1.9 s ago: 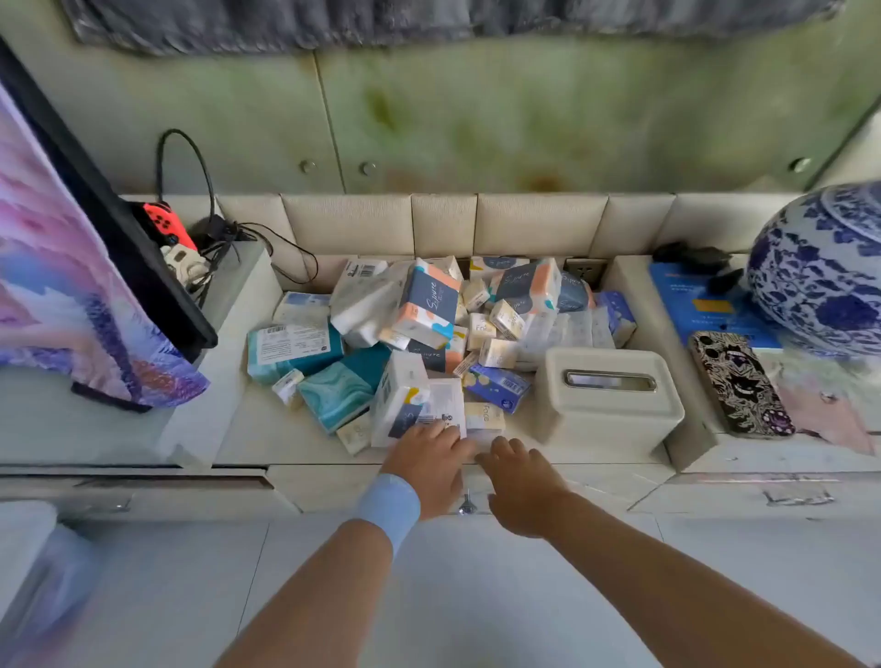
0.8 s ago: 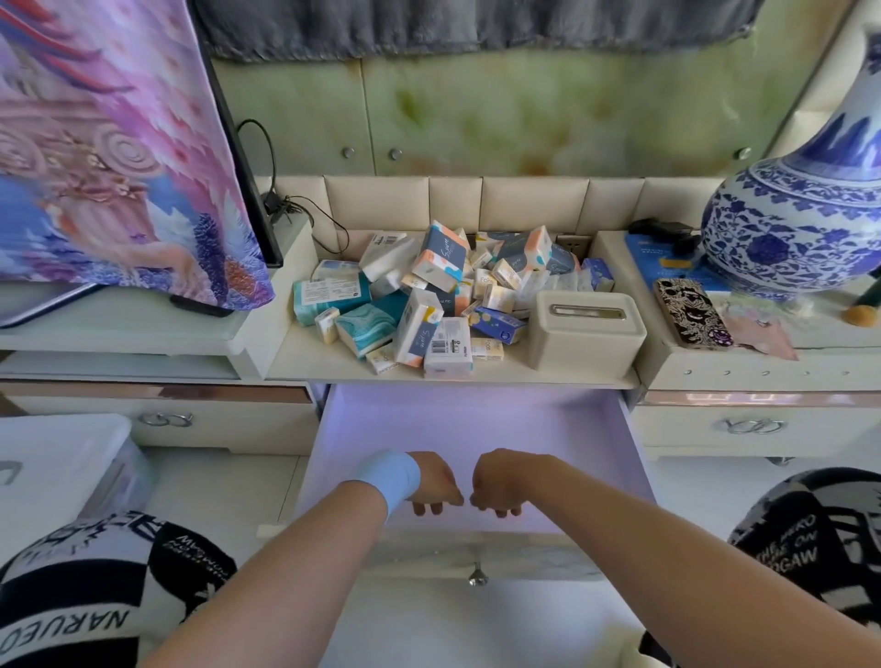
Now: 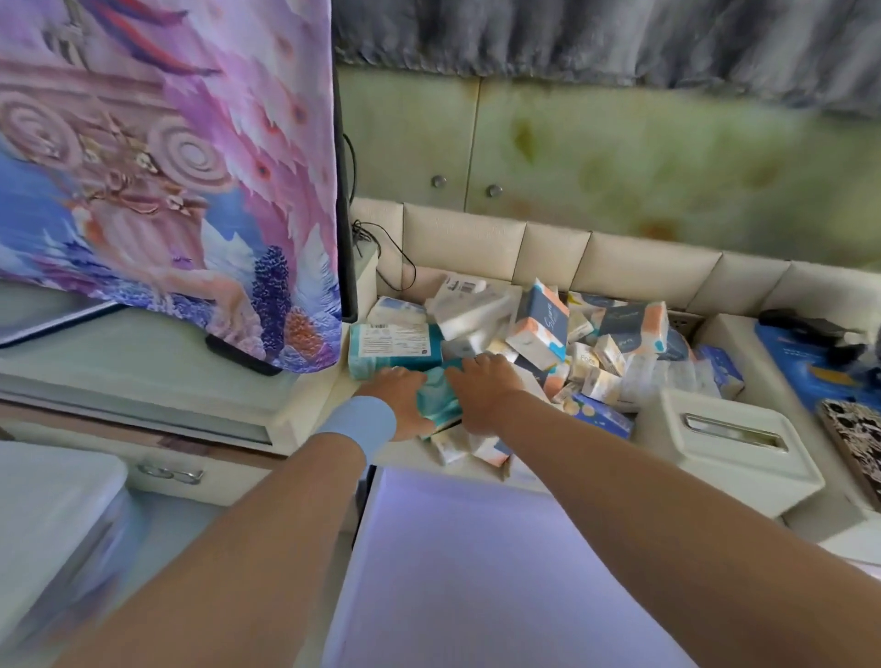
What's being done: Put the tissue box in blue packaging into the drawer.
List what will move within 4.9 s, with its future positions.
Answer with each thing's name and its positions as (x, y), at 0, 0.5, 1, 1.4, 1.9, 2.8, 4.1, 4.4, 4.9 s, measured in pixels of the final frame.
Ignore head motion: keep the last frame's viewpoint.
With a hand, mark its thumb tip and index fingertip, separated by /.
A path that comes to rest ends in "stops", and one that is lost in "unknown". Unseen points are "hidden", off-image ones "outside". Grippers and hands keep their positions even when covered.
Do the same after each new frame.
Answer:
teal tissue pack: (439, 397) (441, 385) (438, 369) (489, 434) (491, 540) (391, 537) stops
teal tissue pack: (395, 347) (395, 347) (395, 347) (395, 347) (395, 347) (395, 347) (427, 359) (481, 397) (511, 541)
left hand: (431, 422)/(423, 376) (428, 409)/(413, 347) (391, 415)/(411, 358) (450, 490)/(478, 400) (441, 510)/(481, 458) (400, 495)/(408, 487) (394, 385)/(369, 320) (460, 426)/(427, 352) (491, 548)/(498, 480)
right hand: (465, 410)/(454, 375) (473, 394)/(463, 348) (458, 404)/(491, 307) (529, 477)/(545, 375) (521, 576)/(540, 546) (439, 494)/(421, 488) (443, 352)/(439, 341) (530, 350)/(504, 359) (549, 555)/(532, 522)

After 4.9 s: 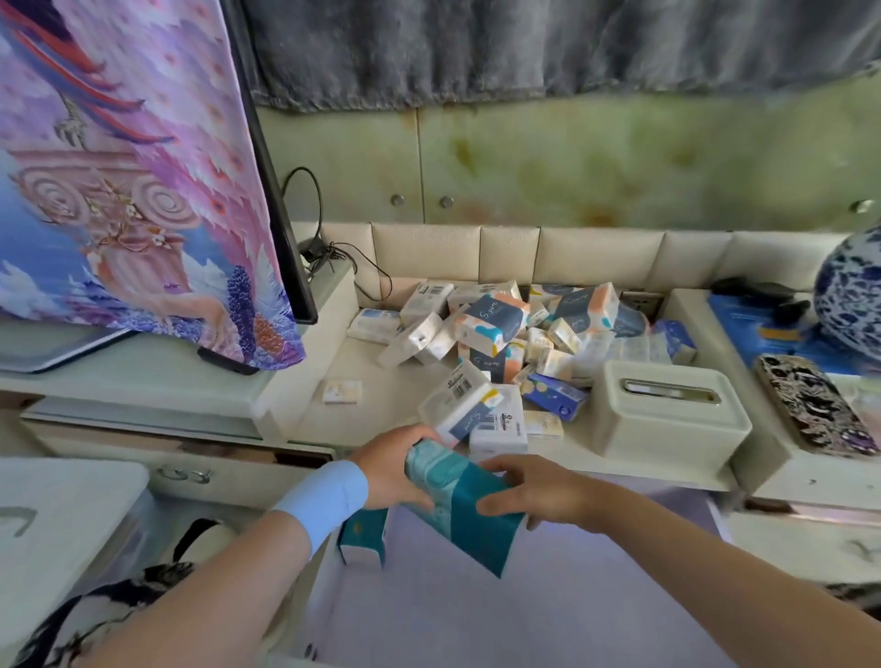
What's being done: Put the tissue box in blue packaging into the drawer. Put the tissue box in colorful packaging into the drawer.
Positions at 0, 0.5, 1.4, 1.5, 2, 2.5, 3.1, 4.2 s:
teal tissue pack: (366, 530) (378, 497) (372, 506) stops
teal tissue pack: (464, 504) (448, 523) (403, 509) (403, 510) (421, 497) stops
colorful Sipure tissue pack: (461, 402) (461, 402) (461, 402) (461, 402) (463, 389) (456, 389) (476, 494) (483, 532)
left hand: (436, 504)/(444, 448) (388, 538)/(400, 493) (386, 547)/(404, 489) (410, 500)/(412, 472) (469, 428)/(445, 380) (443, 379)/(450, 374) (453, 501)/(453, 462) (443, 431)/(441, 414)
right hand: (476, 502)/(473, 481) (436, 528)/(463, 518) (441, 481)/(425, 482) (451, 448)/(441, 455) (501, 414)/(486, 383) (470, 392)/(478, 370) (519, 461)/(513, 413) (530, 391)/(522, 400)

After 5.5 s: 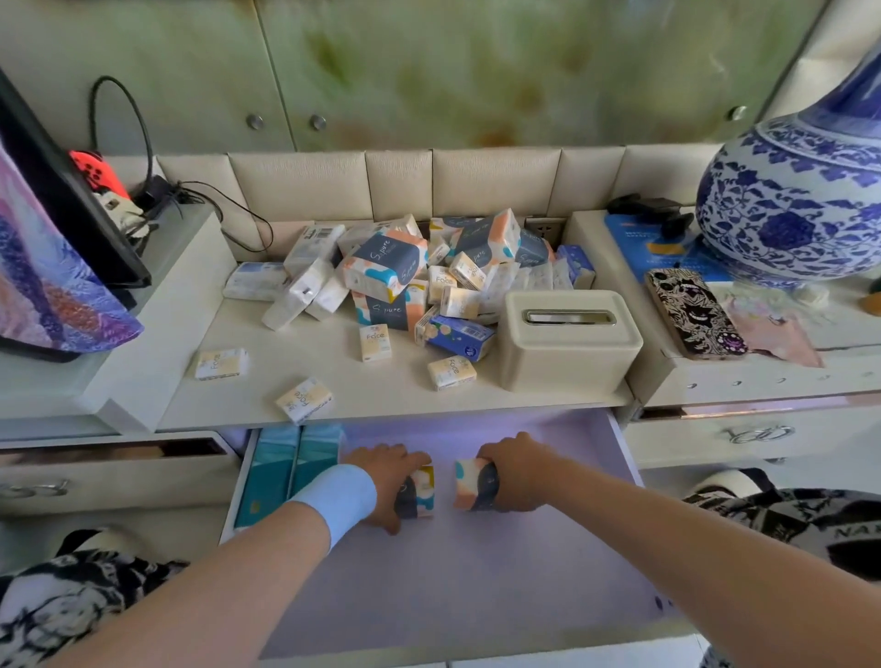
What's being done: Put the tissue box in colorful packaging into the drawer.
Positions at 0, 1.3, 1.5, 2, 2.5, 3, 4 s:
colorful Sipure tissue pack: (406, 492) (378, 434) (372, 433) (369, 463) (369, 463) (380, 459) (376, 451)
colorful Sipure tissue pack: (482, 485) (454, 432) (449, 432) (450, 453) (450, 453) (448, 454) (454, 448)
left hand: (395, 525)/(427, 459) (389, 479)/(392, 453) (391, 482)/(398, 443) (420, 620)/(412, 630) (426, 550)/(434, 544) (372, 460)/(377, 445) (356, 262)/(355, 242)
right hand: (477, 505)/(484, 469) (460, 444)/(493, 431) (457, 443)/(482, 425) (457, 630)/(445, 639) (452, 484)/(446, 480) (474, 471)/(469, 435) (372, 262)/(407, 258)

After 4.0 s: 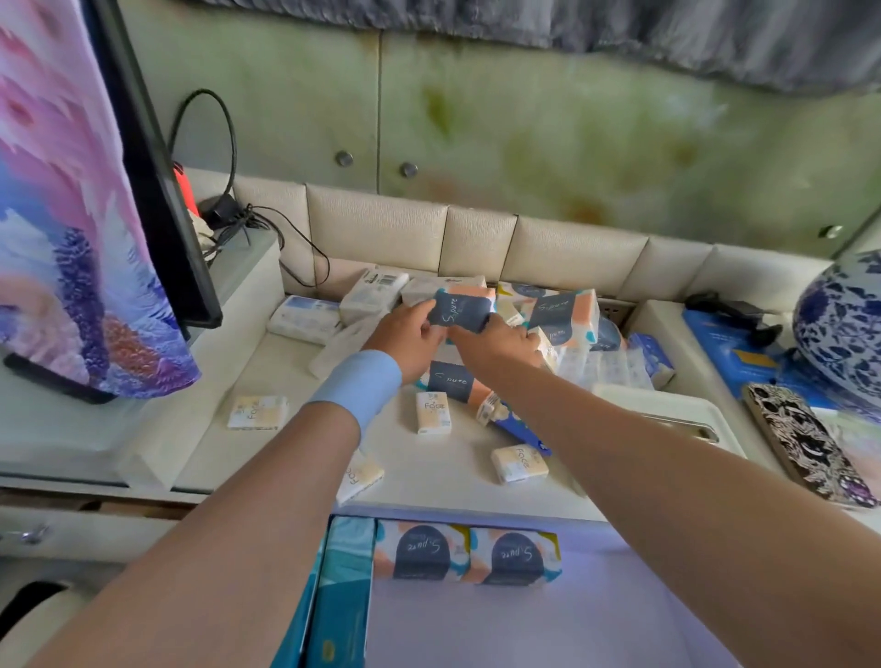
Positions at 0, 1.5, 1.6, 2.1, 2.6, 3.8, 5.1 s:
colorful Sipure tissue pack: (461, 311) (472, 345) (471, 364) (454, 573) (457, 652) (432, 600) (421, 596)
colorful Sipure tissue pack: (563, 318) (574, 305) (574, 357) (585, 648) (537, 638) (510, 606) (521, 601)
colorful Sipure tissue pack: (452, 380) (452, 380) (452, 380) (452, 380) (452, 380) (452, 380) (456, 349)
left hand: (439, 326)/(436, 301) (462, 355)/(473, 306) (462, 383)/(476, 329) (453, 591)/(479, 525) (448, 664)/(480, 611) (435, 622)/(456, 544) (447, 365)/(450, 300)
right hand: (454, 327)/(484, 326) (585, 327)/(597, 288) (586, 369)/(588, 302) (567, 590)/(557, 591) (551, 663)/(555, 606) (544, 642)/(535, 559) (474, 364)/(470, 320)

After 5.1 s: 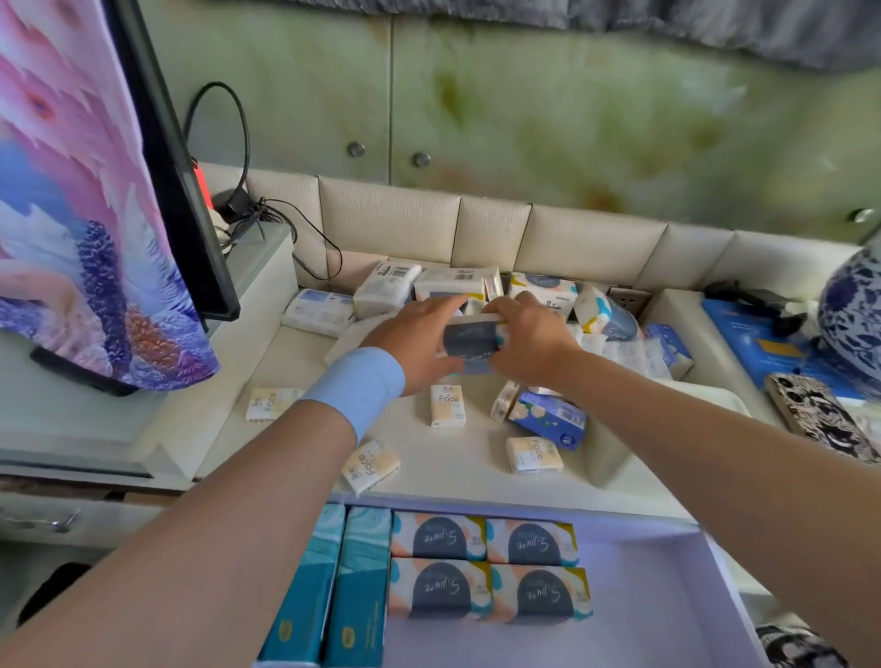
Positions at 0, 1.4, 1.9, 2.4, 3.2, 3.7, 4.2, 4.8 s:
colorful Sipure tissue pack: (472, 340) (483, 354) (487, 355) (487, 358) (512, 365) (494, 533) outside outside
colorful Sipure tissue pack: (604, 314) (597, 297) (628, 318) (622, 315) (576, 332) (593, 520) outside outside
left hand: (463, 356)/(466, 291) (473, 354)/(471, 329) (474, 358)/(474, 329) (473, 362)/(473, 330) (494, 380)/(491, 341) (468, 527)/(482, 485) outside/(478, 649) (448, 660)/(462, 581)
right hand: (490, 355)/(486, 311) (578, 333)/(580, 298) (598, 318)/(589, 311) (618, 347)/(601, 295) (559, 355)/(567, 309) (563, 500)/(592, 457) (630, 644)/(629, 652) (611, 667)/(611, 595)

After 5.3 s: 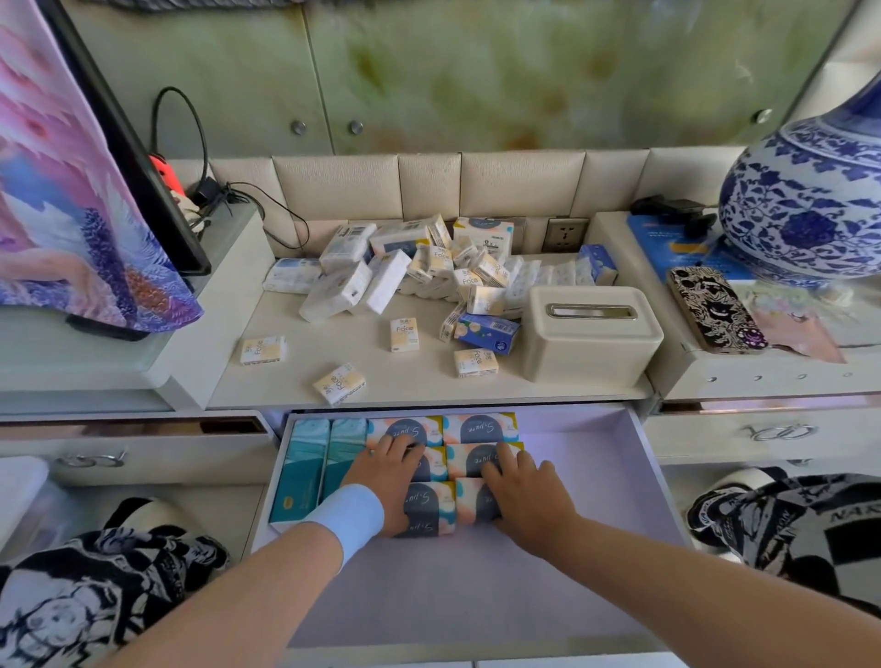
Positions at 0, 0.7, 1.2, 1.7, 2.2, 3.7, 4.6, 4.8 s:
colorful Sipure tissue pack: (418, 508) (413, 508) (400, 508) stops
colorful Sipure tissue pack: (402, 238) (402, 238) (402, 238) (402, 238) (414, 233) (392, 239) (408, 454) (402, 462)
colorful Sipure tissue pack: (483, 237) (483, 237) (483, 237) (483, 237) (480, 233) (450, 253) (469, 436) (464, 442)
left hand: (405, 511)/(422, 439) (408, 517)/(418, 433) (426, 348)/(424, 328) (406, 229)/(411, 209) (409, 244)/(414, 222) (408, 275)/(386, 196) (415, 438)/(418, 406) (424, 419)/(406, 419)
right hand: (491, 509)/(489, 466) (486, 526)/(468, 455) (470, 358)/(465, 327) (503, 243)/(486, 220) (502, 248)/(500, 224) (479, 265)/(473, 235) (473, 469)/(472, 399) (454, 470)/(437, 412)

